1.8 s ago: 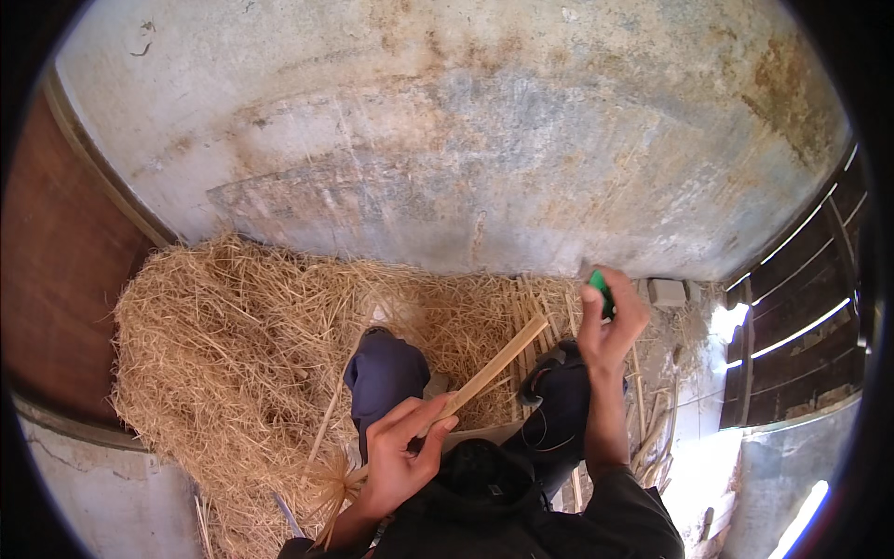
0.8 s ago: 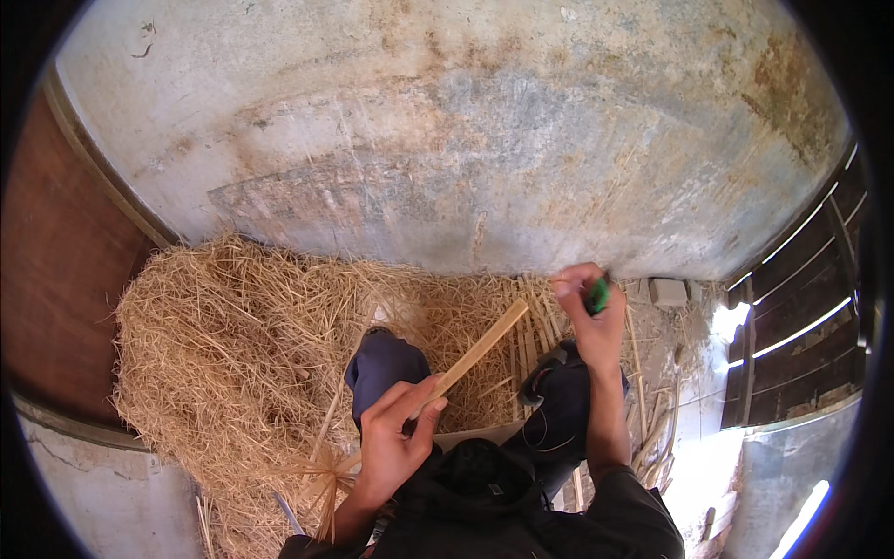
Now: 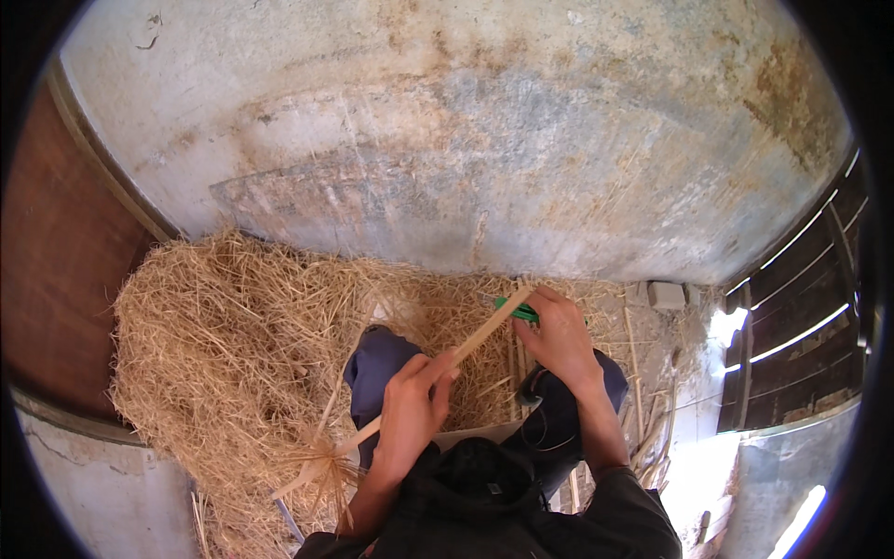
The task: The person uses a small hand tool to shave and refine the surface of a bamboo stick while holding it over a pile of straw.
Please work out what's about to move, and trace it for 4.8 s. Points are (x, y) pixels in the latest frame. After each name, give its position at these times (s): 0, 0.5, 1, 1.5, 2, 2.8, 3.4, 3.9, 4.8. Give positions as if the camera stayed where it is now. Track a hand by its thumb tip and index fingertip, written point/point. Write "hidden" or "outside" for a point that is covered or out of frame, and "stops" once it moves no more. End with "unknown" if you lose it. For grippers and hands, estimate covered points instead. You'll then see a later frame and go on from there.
bamboo stick with frayed end: (430, 377) (437, 355) (465, 356) (479, 346) (538, 315) (514, 262) (509, 259) stops
green utility knife: (528, 313) (546, 308) (599, 287) (598, 290) (663, 223) (511, 349) (507, 354) (509, 349) (508, 342)
left hand: (449, 372)/(450, 350) (449, 365)/(448, 338) (434, 383)/(429, 362) (437, 382)/(440, 355) (453, 403)/(459, 374) (467, 387)/(472, 367) (463, 377)/(478, 362) (463, 375)/(469, 374) (462, 372)/(466, 371)
right hand: (520, 319)/(521, 302) (512, 300)/(500, 303) (583, 262)/(562, 267) (568, 267)/(563, 265) (638, 189)/(614, 184) (488, 371)/(500, 332) (485, 373)/(494, 335) (483, 364)/(496, 332) (482, 355)/(496, 322)

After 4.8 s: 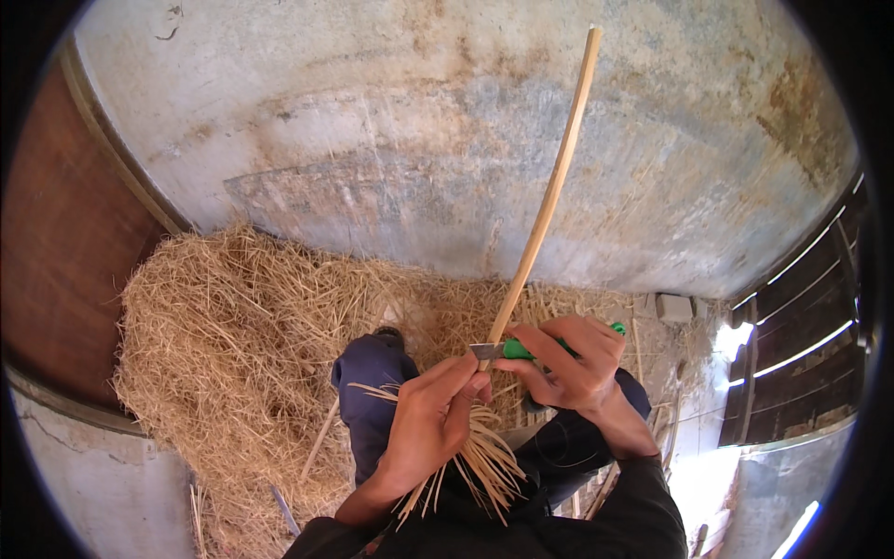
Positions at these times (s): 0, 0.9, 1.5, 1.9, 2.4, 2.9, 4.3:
bamboo stick with frayed end: (528, 261) (556, 250) (563, 254) (573, 304) (556, 262) (551, 265) (537, 268)
green utility knife: (528, 348) (530, 350) (533, 349) (655, 261) (529, 355) stops
left hand: (482, 376)/(485, 376) (485, 370)/(490, 349) (490, 373)/(489, 346) (496, 392)/(504, 374) (489, 375)/(490, 351) (489, 377)/(488, 359) (475, 382)/(485, 369)
right hand: (501, 360)/(517, 329) (503, 367)/(519, 329) (505, 361)/(523, 331) (632, 260)/(632, 248) (500, 370)/(516, 337) (501, 361)/(521, 332) (498, 365)/(513, 331)

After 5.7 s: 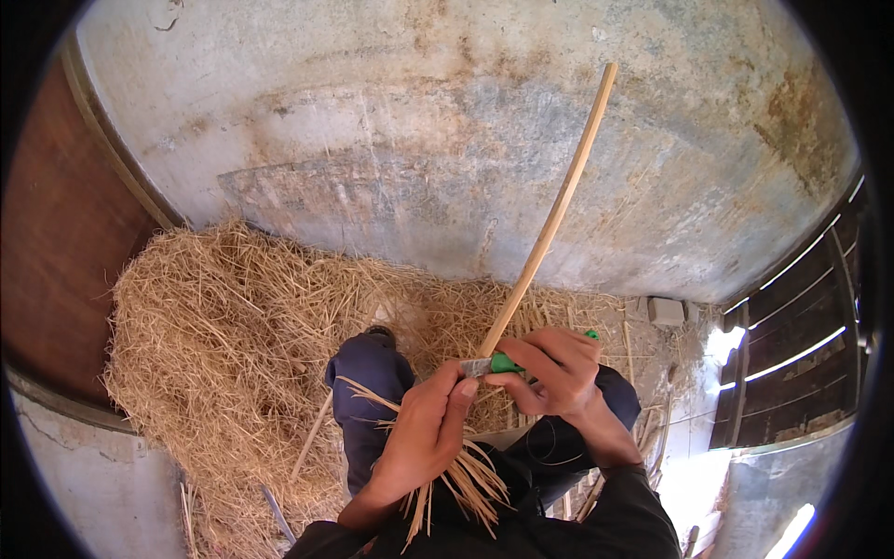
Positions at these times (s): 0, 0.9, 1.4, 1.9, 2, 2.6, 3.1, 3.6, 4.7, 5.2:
bamboo stick with frayed end: (527, 277) (562, 358) (553, 273) (584, 250) (577, 246) (540, 226) (525, 222) (521, 227) (531, 257) (528, 259)
green utility knife: (514, 362) (671, 236) (589, 289) (604, 288) (597, 281) (575, 260) (526, 284) (517, 284) (576, 238) (582, 232)
left hand: (469, 383)/(470, 388) (485, 419)/(492, 418) (489, 342)/(487, 332) (532, 315)/(534, 309) (531, 315)/(532, 309) (505, 301)/(511, 314) (491, 294)/(488, 305) (486, 295)/(478, 302) (492, 304)/(499, 294) (490, 305)/(490, 306)
right hand: (486, 375)/(500, 345) (653, 235)/(651, 229) (569, 294)/(556, 273) (567, 277)/(563, 266) (555, 271)/(555, 263) (529, 258)/(528, 251) (511, 297)/(519, 271) (503, 299)/(506, 261) (566, 244)/(570, 220) (580, 234)/(585, 216)

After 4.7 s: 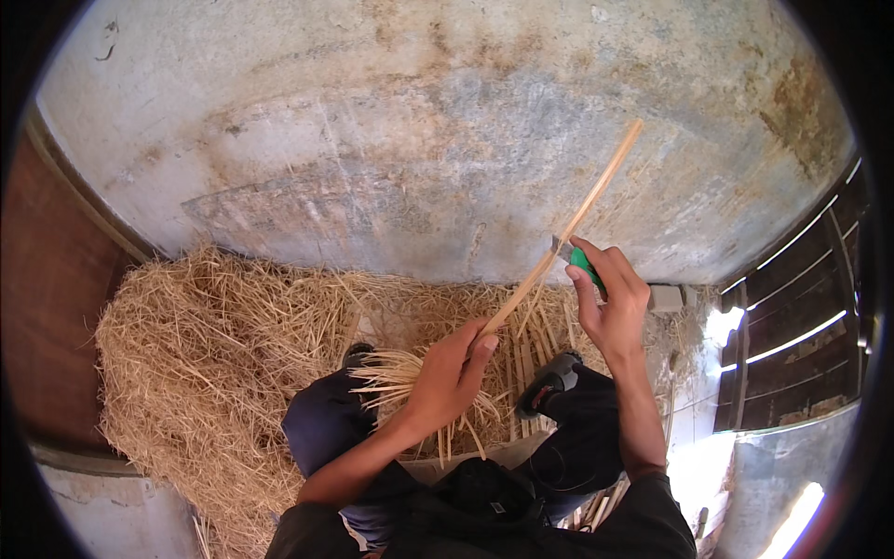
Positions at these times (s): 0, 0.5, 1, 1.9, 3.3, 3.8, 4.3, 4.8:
bamboo stick with frayed end: (531, 282) (527, 284) (534, 305) (505, 235) (520, 234) (523, 239) (519, 246) (518, 277)
green utility knife: (583, 261) (589, 252) (652, 212) (565, 284) (516, 314) (522, 313) (526, 302) (566, 264)
left hand: (490, 340)/(496, 326) (487, 340)/(487, 338) (490, 357)/(490, 355) (470, 317)/(479, 289) (484, 330)/(472, 328) (482, 335)/(474, 325) (479, 340)/(476, 323) (477, 351)/(479, 336)
right hand: (571, 268)/(576, 240) (586, 254)/(591, 233) (649, 207)/(653, 197) (551, 292)/(559, 273) (499, 325)/(511, 300) (504, 325)/(514, 297) (516, 306)/(529, 282) (550, 268)/(561, 250)

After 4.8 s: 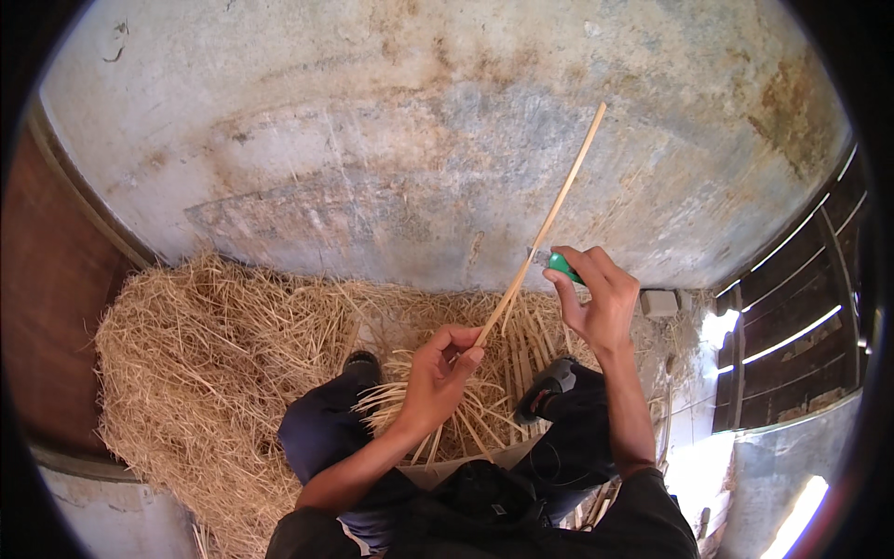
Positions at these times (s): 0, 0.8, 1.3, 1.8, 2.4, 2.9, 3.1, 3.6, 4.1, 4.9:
bamboo stick with frayed end: (518, 279) (508, 309) (497, 328) (504, 259) (514, 258) (514, 263) (510, 272) (503, 292) (503, 312) (498, 297)
green utility knife: (563, 266) (613, 203) (709, 202) (496, 321) (502, 317) (510, 314) (527, 296) (582, 246) (642, 212) (563, 280)
left hand: (479, 351)/(481, 337) (472, 365)/(475, 352) (460, 373)/(463, 361) (457, 335)/(448, 316) (469, 333)/(445, 322) (470, 336)/(446, 328) (468, 339)/(445, 333) (462, 349)/(439, 346) (456, 366)/(438, 362) (480, 347)/(488, 340)
right hand: (548, 270)/(559, 252) (605, 200)/(613, 195) (702, 192)/(706, 192) (484, 330)/(496, 310) (488, 329)/(497, 311) (497, 322)/(507, 303) (514, 303)/(524, 286) (573, 245)/(581, 237) (648, 205)/(651, 201) (525, 286)/(521, 266)

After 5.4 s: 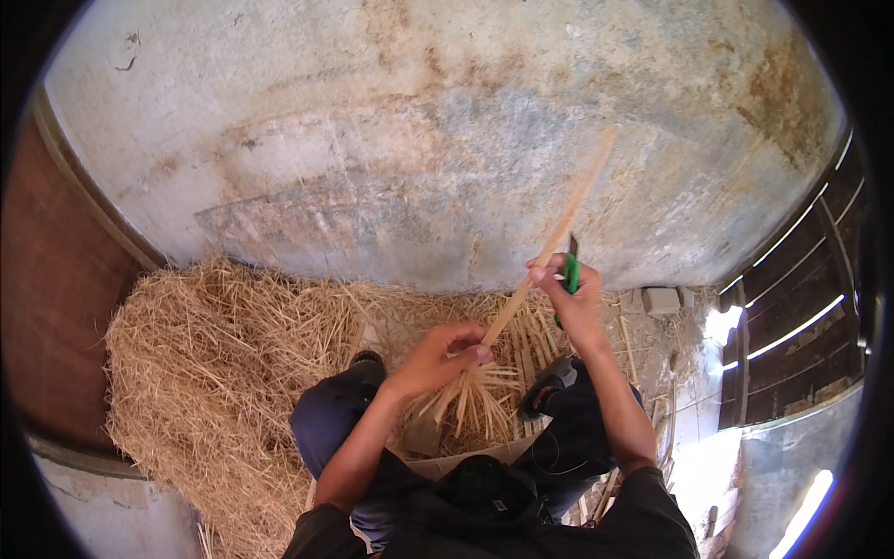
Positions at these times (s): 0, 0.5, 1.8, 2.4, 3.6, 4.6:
bamboo stick with frayed end: (524, 291) (528, 284) (521, 246) (522, 253) (504, 322) (516, 262)
green utility knife: (571, 273) (567, 281) (508, 315) (514, 310) (664, 219) (506, 306)
left hand: (483, 347)/(491, 337) (491, 348)/(506, 347) (481, 328)/(484, 321) (478, 330)/(483, 316) (464, 368)/(469, 363) (474, 319)/(472, 306)
right hand: (534, 271)/(530, 267) (538, 275)/(522, 274) (493, 328)/(502, 303) (501, 321)/(513, 300) (652, 215)/(652, 213) (493, 314)/(506, 299)

